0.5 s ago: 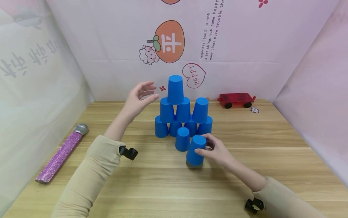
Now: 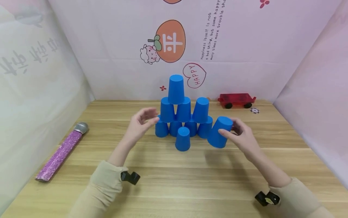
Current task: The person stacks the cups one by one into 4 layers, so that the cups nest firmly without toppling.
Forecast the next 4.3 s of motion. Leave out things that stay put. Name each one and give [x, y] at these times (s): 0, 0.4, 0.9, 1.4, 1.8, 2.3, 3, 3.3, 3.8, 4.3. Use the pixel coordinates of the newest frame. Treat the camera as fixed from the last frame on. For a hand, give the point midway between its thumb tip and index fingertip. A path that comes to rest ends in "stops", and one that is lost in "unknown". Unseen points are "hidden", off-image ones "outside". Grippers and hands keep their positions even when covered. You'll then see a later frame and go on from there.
blue plastic cup: [220, 133] [231, 114] [222, 94] [203, 88] [196, 89] stops
blue plastic cup: [183, 139] [183, 139] [183, 139] [183, 139] [183, 139] [183, 139] [184, 141] [183, 141] [176, 138] [158, 110]
left hand: [161, 113] [172, 126] [184, 133] [189, 134] [189, 135] unknown
right hand: [225, 124] [237, 107] [227, 86] [208, 80] [200, 82] [199, 84] [204, 86] [212, 92] [221, 105] [220, 120]

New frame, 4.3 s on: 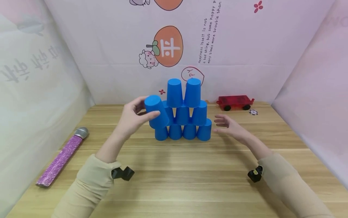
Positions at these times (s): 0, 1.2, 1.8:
blue plastic cup: [157, 112] [165, 70] [180, 64]
left hand: [159, 105] [167, 60] [185, 54]
right hand: [218, 122] [208, 126] [208, 126]

